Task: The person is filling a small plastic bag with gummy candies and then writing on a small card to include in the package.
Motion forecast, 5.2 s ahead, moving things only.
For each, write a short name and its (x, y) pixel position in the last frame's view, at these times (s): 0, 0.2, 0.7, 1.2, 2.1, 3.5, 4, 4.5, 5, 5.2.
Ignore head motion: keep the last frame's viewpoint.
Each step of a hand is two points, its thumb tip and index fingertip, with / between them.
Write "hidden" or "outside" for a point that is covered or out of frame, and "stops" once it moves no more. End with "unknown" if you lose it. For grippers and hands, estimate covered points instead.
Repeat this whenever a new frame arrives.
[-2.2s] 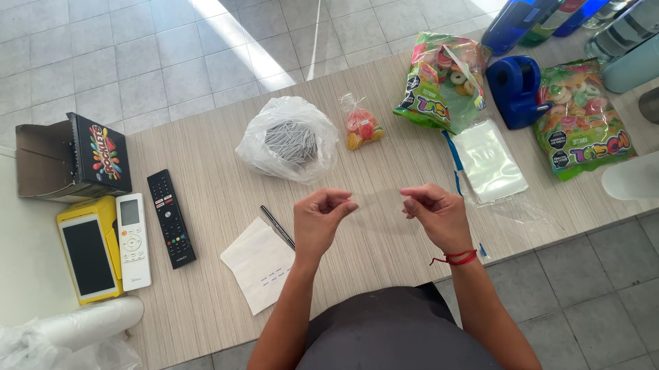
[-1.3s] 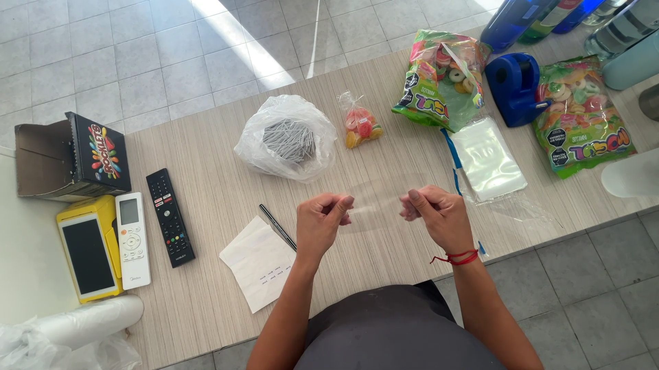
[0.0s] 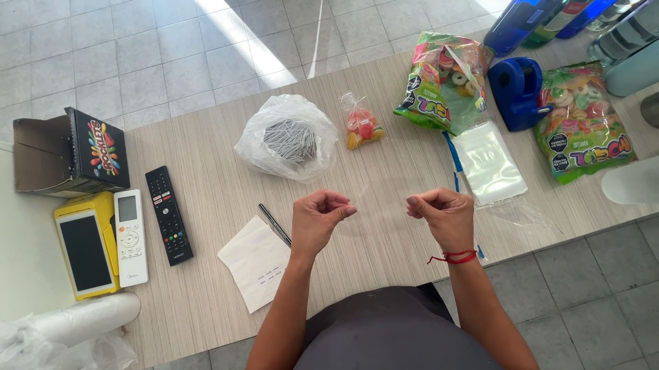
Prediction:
small clear plastic bag: (381, 210) (383, 209) (381, 201) (377, 209) (387, 213) (386, 197) (392, 198) (397, 184) (396, 191) (395, 195)
left hand: (358, 209)/(348, 199) (362, 208)/(349, 202) (358, 205)/(352, 194) (366, 211)/(350, 207) (362, 220)/(377, 219) (367, 197)/(383, 181) (374, 197)/(389, 186) (382, 187)/(396, 167) (382, 196)/(397, 174) (381, 200)/(396, 180)
right hand: (406, 197)/(411, 200) (407, 198)/(414, 202) (402, 199)/(405, 197) (398, 199)/(402, 203) (389, 200)/(392, 208) (449, 97)/(452, 68) (443, 82)/(445, 83) (397, 181)/(394, 175) (456, 97)/(457, 80) (455, 98)/(454, 89)

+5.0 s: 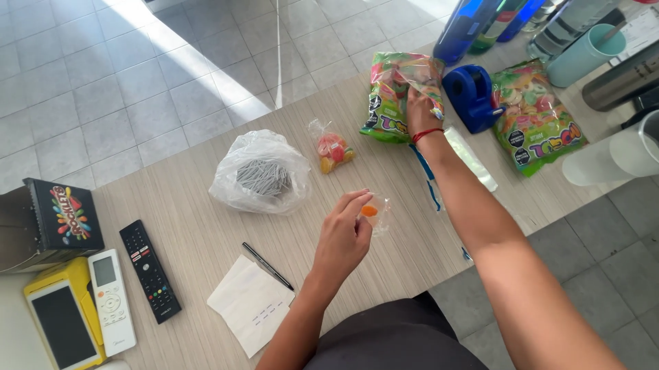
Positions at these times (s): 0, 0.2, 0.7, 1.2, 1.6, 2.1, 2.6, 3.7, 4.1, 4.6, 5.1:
small clear plastic bag: (375, 213) (375, 216) (375, 216) (379, 217) (375, 209) (381, 218) (381, 212) (383, 207) (374, 206) (379, 208) (379, 199)
green and white gummy ring: hidden hidden hidden (385, 205) (373, 205) (382, 220) (378, 218) hidden hidden hidden hidden
yellow gummy ring: hidden hidden hidden (423, 113) (423, 113) hidden hidden (385, 201) hidden hidden hidden
red gummy candy: hidden hidden hidden hidden hidden hidden hidden hidden hidden (409, 118) (372, 202)
left hand: (363, 219)/(373, 195) (362, 223)/(373, 201) (361, 223)/(372, 202) (365, 216)/(379, 193) (365, 220)/(376, 193) (364, 225)/(377, 197) (367, 222)/(379, 195) (371, 217)/(379, 188) (362, 214)/(367, 184) (371, 215)/(374, 190) (368, 204)/(374, 179)
right hand: (418, 107)/(416, 91) (418, 108)/(416, 100) (402, 109)/(408, 98) (383, 213)/(381, 197) (372, 211)/(375, 203) (418, 113)/(414, 106) (426, 120)/(417, 106) (373, 205)/(379, 190) (415, 119)/(406, 113) (402, 116)/(409, 117) (413, 124)/(401, 114)

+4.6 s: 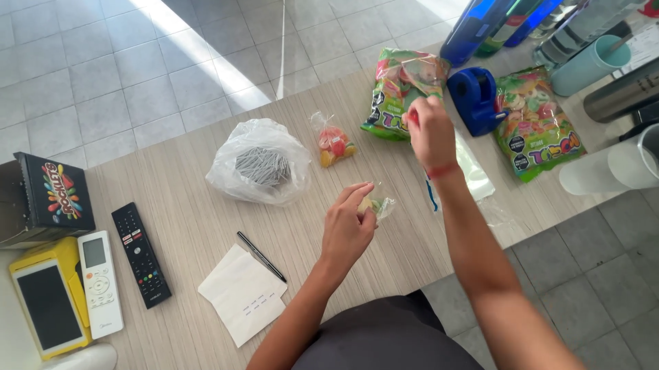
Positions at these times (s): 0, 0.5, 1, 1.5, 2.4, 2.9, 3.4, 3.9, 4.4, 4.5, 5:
red gummy candy: (413, 117) (372, 200) (376, 204) (376, 204) (375, 199) hidden hidden hidden hidden hidden hidden
orange and white gummy ring: hidden hidden hidden hidden (400, 158) (370, 197) (372, 206) stops
right hand: (406, 115)/(413, 117) (417, 123)/(406, 113) (414, 100)/(415, 89) (405, 110)/(413, 103) (399, 171)/(407, 151) (387, 194)/(385, 186) (402, 120)/(397, 99) (394, 112)/(393, 109) (387, 103)/(385, 106) (387, 101)/(386, 104) (396, 122)/(394, 126)

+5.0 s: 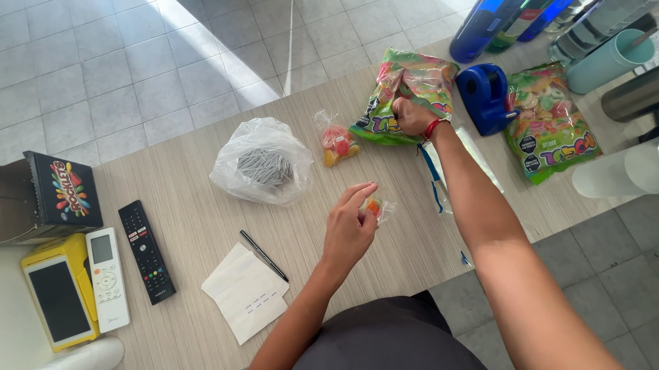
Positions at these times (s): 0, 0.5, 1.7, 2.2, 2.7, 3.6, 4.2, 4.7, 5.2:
small clear plastic bag: (378, 210) (378, 210) (379, 209) (380, 209) (381, 209) (387, 214) (374, 213) (369, 212) (357, 209)
green and white gummy ring: hidden hidden hidden hidden hidden (387, 198) (385, 205) (381, 204) (369, 200)
orange and white gummy ring: hidden hidden hidden hidden hidden (397, 200) (394, 213) (399, 217) (421, 223)
left hand: (368, 214)/(375, 186) (369, 216)/(376, 187) (368, 214)/(376, 186) (369, 214)/(378, 187) (372, 213)/(380, 186) (384, 198)/(387, 195) (375, 195)/(377, 204) (369, 193)/(372, 202) (359, 192)/(362, 198)
right hand: (403, 120)/(400, 124) (390, 90)/(397, 91) (404, 102)/(400, 97) (401, 113)/(399, 113) (417, 110)/(409, 99) (396, 205)/(392, 193) (401, 217)/(389, 211) (407, 222)/(394, 220) (433, 228)/(421, 218)

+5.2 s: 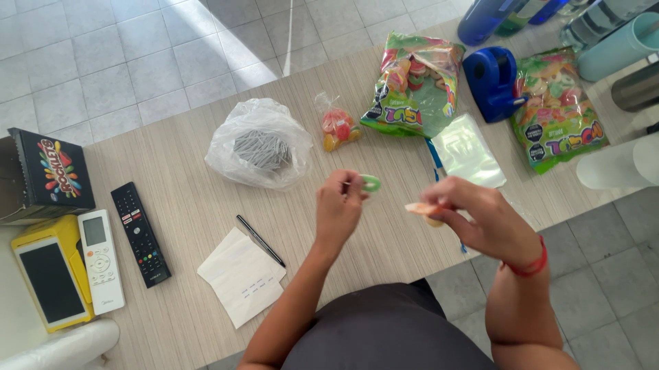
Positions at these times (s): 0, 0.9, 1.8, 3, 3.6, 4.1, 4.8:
small clear plastic bag: (356, 193) (379, 203) (388, 205) (391, 196) (386, 197) (381, 192) (380, 186)
green and white gummy ring: (369, 184) (389, 190) hidden hidden (379, 199) (374, 193) hidden
orange and white gummy ring: (422, 209) (404, 188) (391, 199) (384, 191) (383, 188) (379, 183) hidden
left hand: (359, 175)/(362, 182) (374, 188)/(387, 178) (381, 212)/(395, 190) (379, 204)/(390, 179) (376, 207)/(388, 182) (369, 200)/(382, 175) (373, 196)/(382, 170)
right hand: (435, 213)/(422, 203) (402, 195)/(398, 188) (382, 202)/(391, 200) (427, 100)/(433, 78) (432, 90)/(429, 94) (428, 101)/(424, 104) (419, 143)/(418, 139)

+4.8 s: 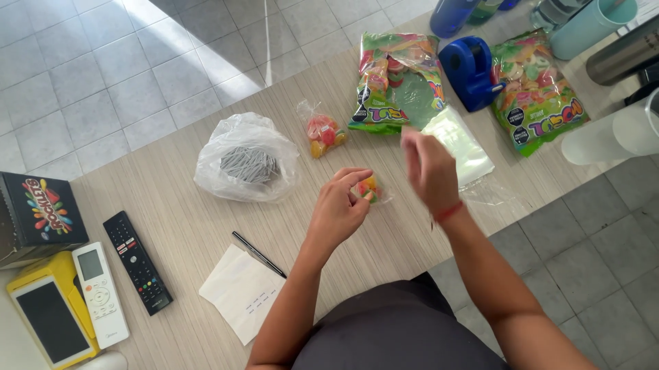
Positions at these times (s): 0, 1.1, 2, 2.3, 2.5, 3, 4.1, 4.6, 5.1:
small clear plastic bag: (371, 189) (370, 194) (373, 192) (373, 193) (372, 193) (369, 193) (365, 178) (371, 174) (362, 184)
left hand: (365, 200)/(370, 173) (361, 205)/(374, 180) (364, 203)/(374, 179) (362, 204)/(376, 179) (362, 204)/(376, 179) (362, 203)/(374, 177) (345, 181)/(351, 160) (381, 197)/(366, 160) (359, 205)/(332, 164)
right hand: (404, 143)/(402, 139) (378, 80)/(381, 72) (385, 104)/(388, 97) (401, 107)/(382, 96) (406, 112)/(397, 93) (402, 105)/(403, 102) (378, 185)/(378, 179) (385, 161)/(397, 161) (353, 221)/(360, 191)

